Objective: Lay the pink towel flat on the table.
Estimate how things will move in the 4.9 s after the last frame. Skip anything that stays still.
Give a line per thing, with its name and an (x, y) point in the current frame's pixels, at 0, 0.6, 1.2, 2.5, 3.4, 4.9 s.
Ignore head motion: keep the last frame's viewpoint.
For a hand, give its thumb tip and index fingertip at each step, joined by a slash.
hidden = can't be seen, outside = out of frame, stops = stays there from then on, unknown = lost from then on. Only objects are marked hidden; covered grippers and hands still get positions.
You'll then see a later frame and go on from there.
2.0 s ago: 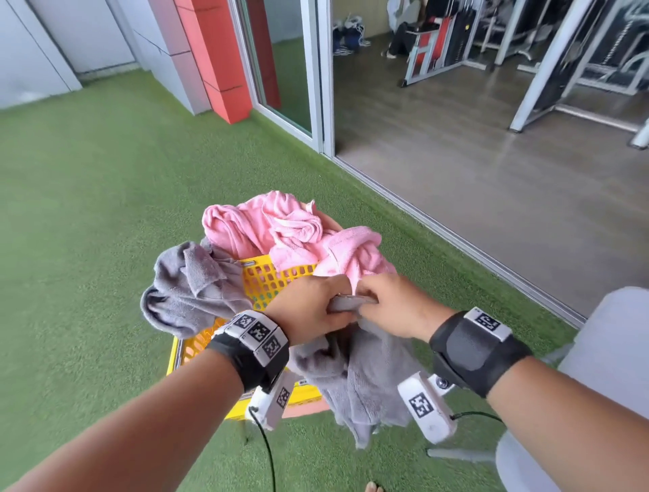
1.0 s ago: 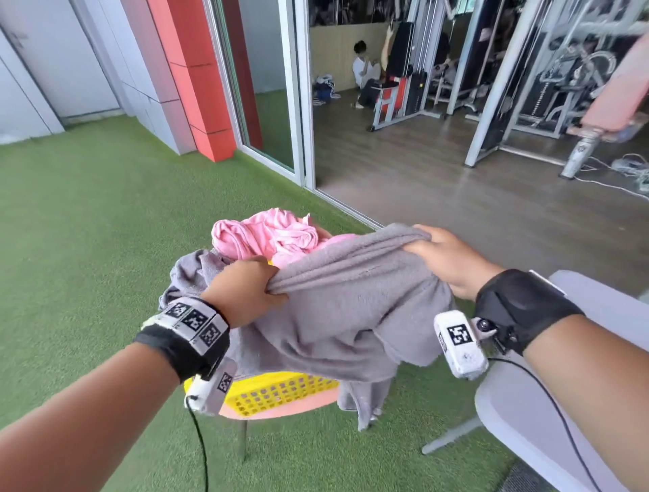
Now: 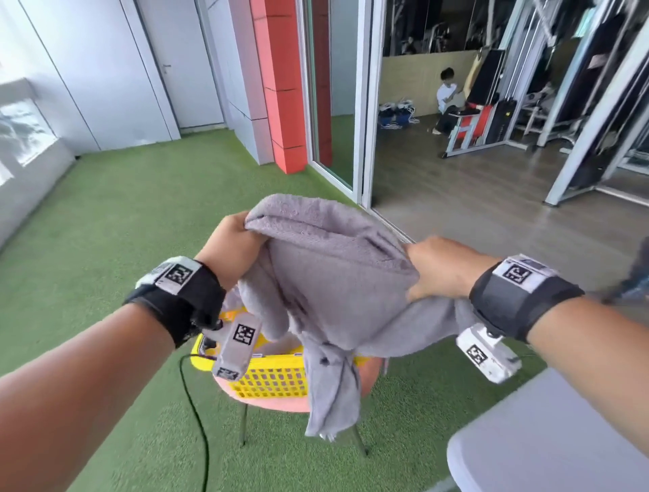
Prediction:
large grey towel: (335, 286) (305, 300) (297, 337) (467, 292) (551, 312) outside
left hand: (272, 231)/(280, 231) (247, 213)/(250, 214) (258, 248)/(250, 253) (418, 248)/(413, 241) (531, 306)/(515, 297) outside
right hand: (411, 293)/(419, 271) (358, 284)/(372, 261) (360, 285)/(375, 262) (566, 237)/(568, 230) outside outside

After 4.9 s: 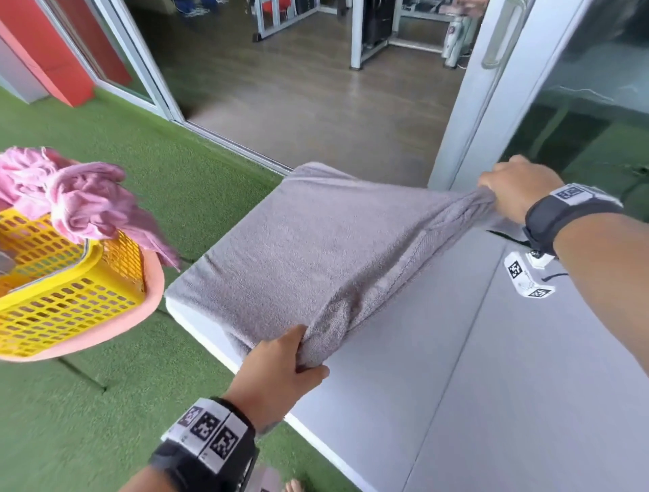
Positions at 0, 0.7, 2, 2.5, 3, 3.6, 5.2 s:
large grey towel: (314, 249) (352, 279) (396, 319) (403, 336) (453, 356) (462, 371) (427, 335)
left hand: (328, 366)/(302, 358) outside/(386, 490) outside outside outside outside unknown
right hand: (513, 194)/(490, 192) (636, 269)/(627, 263) outside outside outside outside unknown

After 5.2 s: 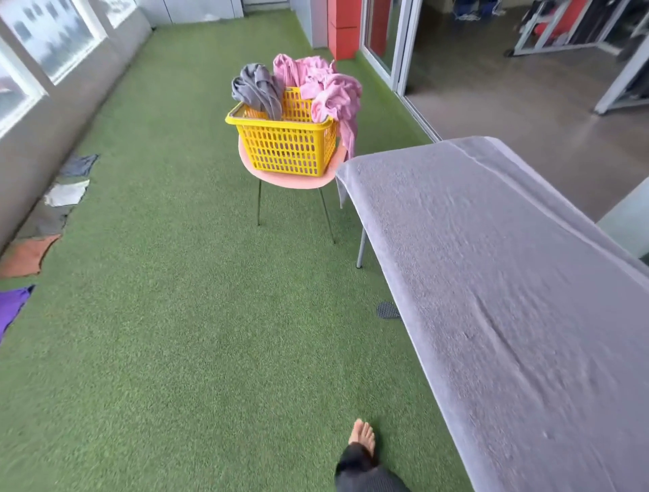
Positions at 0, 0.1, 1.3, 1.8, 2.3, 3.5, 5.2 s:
large grey towel: (512, 299) (512, 299) (512, 299) (512, 299) (476, 255) (493, 327) (493, 327)

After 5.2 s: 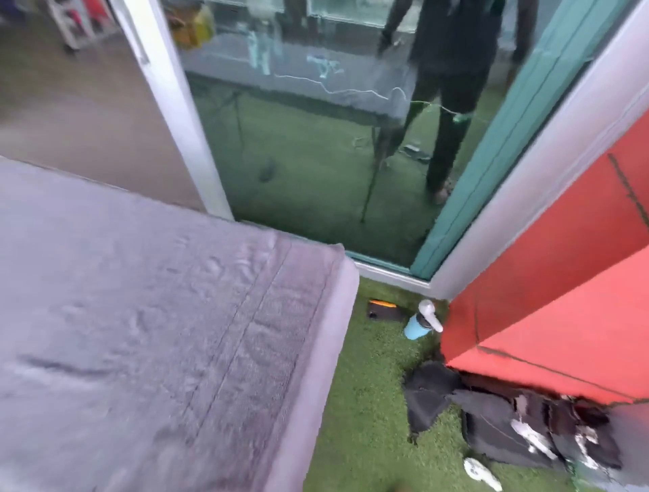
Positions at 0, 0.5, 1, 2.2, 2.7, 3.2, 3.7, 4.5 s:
large grey towel: (142, 335) (142, 335) (139, 330) (136, 321) (138, 321) (142, 328) stops

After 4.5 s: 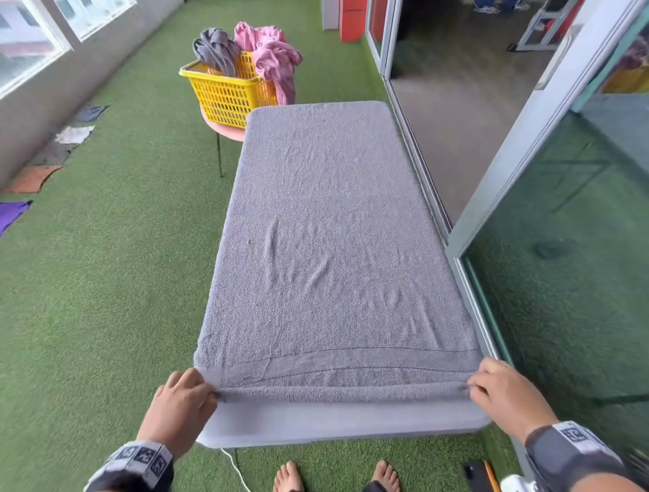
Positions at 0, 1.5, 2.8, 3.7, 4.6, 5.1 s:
left hand: (212, 408)/(209, 408) (219, 407)/(218, 401) (219, 401)/(216, 397) (217, 410)/(216, 400) (217, 387)/(219, 384) (216, 380)/(220, 375)
right hand: (470, 385)/(474, 399) (466, 389)/(467, 395) (462, 375)/(455, 379) (464, 384)/(464, 391) (468, 393)/(461, 379) (465, 367)/(456, 368)

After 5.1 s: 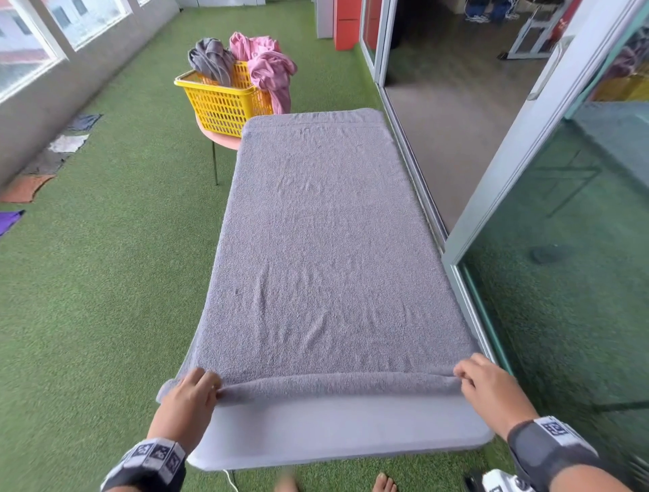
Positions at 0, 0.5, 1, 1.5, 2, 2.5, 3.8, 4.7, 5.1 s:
large grey towel: (322, 259) (325, 260) (324, 259) (324, 261) (324, 263) (324, 264) (322, 268) stops
left hand: (211, 400)/(215, 395) (213, 422)/(213, 415) (210, 405)/(215, 399) (213, 420)/(214, 416) (214, 405)/(218, 401) (218, 415)/(215, 412) (215, 403)/(211, 411) (217, 424)/(214, 420) (214, 404)/(221, 394)
right hand: (466, 382)/(457, 383) (463, 400)/(459, 403) (465, 378)/(464, 383) (465, 398)/(460, 398) (462, 377)/(461, 382) (461, 402)/(458, 398) (453, 380)/(458, 391) (454, 383)/(467, 399) (459, 381)/(449, 377)

